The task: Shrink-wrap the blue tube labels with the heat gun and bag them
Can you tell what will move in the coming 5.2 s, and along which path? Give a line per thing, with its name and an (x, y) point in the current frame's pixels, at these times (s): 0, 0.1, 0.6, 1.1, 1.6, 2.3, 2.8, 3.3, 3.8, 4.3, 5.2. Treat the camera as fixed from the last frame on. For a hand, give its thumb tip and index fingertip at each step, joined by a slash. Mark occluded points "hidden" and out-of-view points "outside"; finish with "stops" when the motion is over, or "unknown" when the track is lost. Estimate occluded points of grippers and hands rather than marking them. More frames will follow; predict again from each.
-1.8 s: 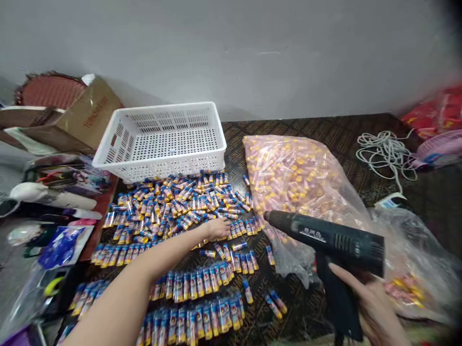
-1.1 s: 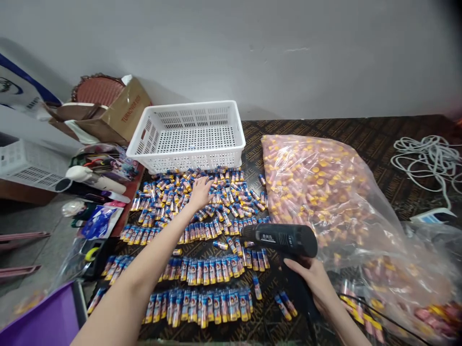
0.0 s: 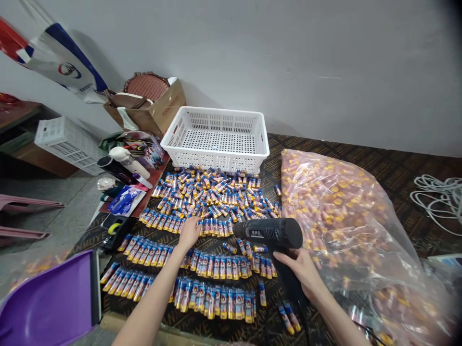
black heat gun: (276, 238) (267, 240) (239, 235) (328, 248) (286, 240) (275, 231) (228, 239) (191, 233) (276, 245) (277, 247) (219, 234)
left hand: (199, 224)/(202, 220) (196, 220)/(200, 217) (175, 222)/(182, 217) (232, 240)/(240, 233) (211, 194)/(218, 184) (161, 240)/(159, 231) (152, 249)/(152, 240) (129, 255)/(132, 248) (207, 238)/(215, 229) (205, 211)/(217, 210) (126, 223)/(124, 214)
right hand: (273, 252)/(271, 244) (265, 253)/(262, 246) (239, 248)/(236, 243) (322, 258)/(322, 256) (283, 251)/(282, 246) (268, 242)/(269, 239) (222, 253)/(225, 247) (184, 248)/(189, 240) (266, 260)/(271, 253) (268, 260)/(271, 256) (212, 248)/(216, 246)

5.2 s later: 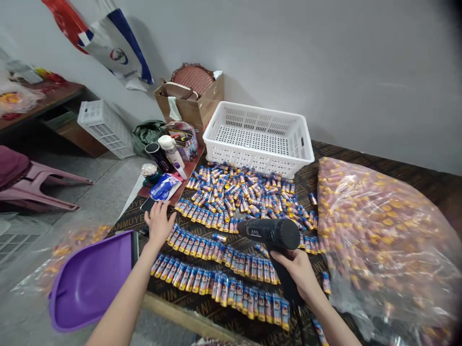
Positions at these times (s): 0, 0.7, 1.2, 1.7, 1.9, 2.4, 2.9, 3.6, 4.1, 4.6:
black heat gun: (274, 238) (231, 224) (279, 236) (299, 245) (280, 239) (243, 224) (220, 217) (285, 235) (305, 246) (255, 224)
left hand: (174, 211)/(170, 202) (162, 229)/(162, 223) unknown
right hand: (271, 252)/(269, 249) (227, 238)/(229, 234) (272, 251)/(272, 245) (292, 260)/(292, 254) (274, 253)/(273, 248) (238, 237)/(239, 232) (218, 231)/(219, 226) (278, 252)/(279, 247) (300, 261)/(300, 257) (253, 237)/(252, 235)

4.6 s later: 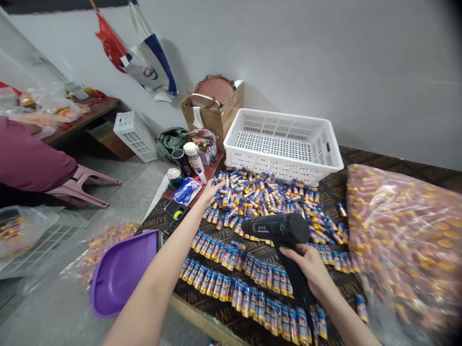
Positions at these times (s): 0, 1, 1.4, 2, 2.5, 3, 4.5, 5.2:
black heat gun: (282, 234) (227, 214) (264, 232) (374, 283) (301, 244) (369, 282) outside (387, 311)
left hand: (223, 183)/(218, 180) (166, 264)/(167, 261) (192, 248)/(194, 243) (244, 228)/(256, 229) (222, 215)/(224, 211) (159, 277)/(158, 271) outside outside
right hand: (280, 248)/(278, 245) (224, 225)/(226, 221) (262, 247)/(261, 238) (366, 306)/(368, 296) (295, 256)/(296, 256) (360, 295)/(362, 288) outside (389, 341)/(375, 314)

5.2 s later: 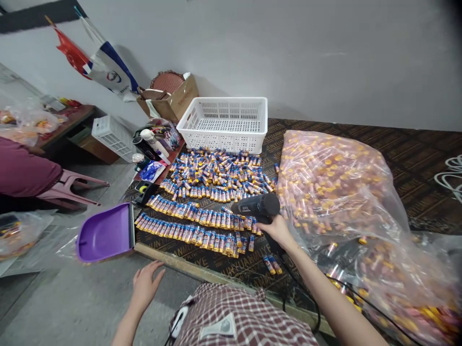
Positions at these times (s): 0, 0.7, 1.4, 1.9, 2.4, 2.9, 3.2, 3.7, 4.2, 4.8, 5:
black heat gun: (261, 210) (270, 231) (288, 238) (262, 229) (317, 242) (281, 228) (254, 219) (299, 235) (237, 219) (279, 229) (293, 231)
left hand: (161, 271)/(162, 265) (175, 260)/(178, 254) (178, 266)/(180, 261) (189, 250)/(191, 245) (231, 233)/(239, 223) (221, 180)/(221, 170) (204, 199)/(203, 197) (214, 212)/(209, 207) (188, 195)/(181, 187) (172, 223)/(170, 217) (174, 225)/(172, 219)
right hand: (256, 223)/(257, 214) (264, 246)/(266, 233) (283, 254)/(283, 243) (257, 247)/(257, 232) (304, 253)/(305, 248) (273, 240)/(275, 235) (247, 233)/(248, 226) (289, 247)/(291, 247) (232, 233)/(232, 224) (273, 244)/(274, 238) (284, 245)/(286, 242)

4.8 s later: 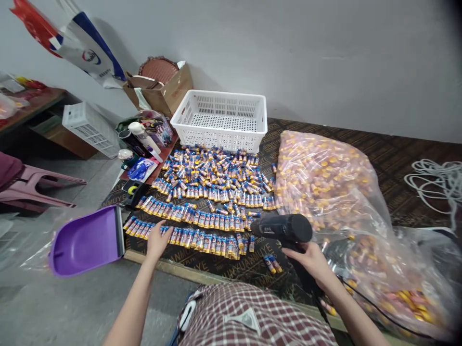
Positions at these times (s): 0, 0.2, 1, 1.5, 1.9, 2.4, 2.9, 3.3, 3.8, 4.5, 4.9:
black heat gun: (287, 233) (301, 234) (297, 228) (310, 231) (267, 222) (298, 234) (290, 236) (274, 228) (229, 214) (292, 239) (272, 242)
left hand: (171, 227)/(167, 221) (172, 229)/(169, 223) (226, 222)/(235, 219) (228, 204)/(238, 201) (209, 196)/(207, 194) (221, 215)/(205, 203) (229, 219)/(220, 206) (221, 190)/(210, 182) (146, 248)/(142, 243) (161, 252)/(159, 247) (168, 263)/(165, 256)
right hand: (283, 248)/(282, 241) (295, 249)/(293, 244) (288, 241)/(289, 234) (301, 243)/(301, 240) (263, 236)/(262, 230) (291, 247)/(292, 245) (285, 251)/(284, 244) (270, 243)/(269, 237) (225, 228)/(226, 223) (288, 255)/(287, 251) (268, 262)/(267, 249)

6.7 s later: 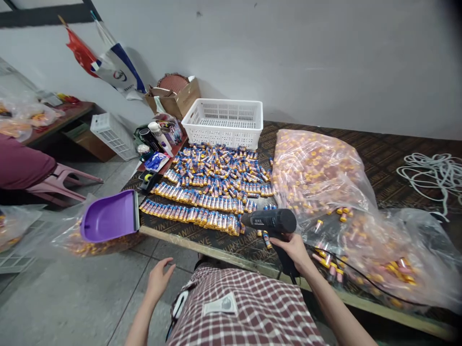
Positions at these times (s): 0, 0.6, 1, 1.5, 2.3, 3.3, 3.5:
black heat gun: (274, 225) (264, 233) (253, 221) (247, 207) (274, 208) (256, 201) (264, 208)
left hand: (173, 265)/(173, 261) (168, 237)/(169, 234) (171, 234)/(173, 232) (167, 214)/(171, 213) (221, 202)/(227, 202) (213, 195)/(221, 196) (210, 202)/(221, 206)
right hand: (270, 239)/(270, 232) (258, 246)/(260, 243) (246, 232)/(249, 230) (236, 213)/(243, 214) (261, 212)/(269, 214) (247, 205)/(250, 206) (253, 213)/(257, 215)

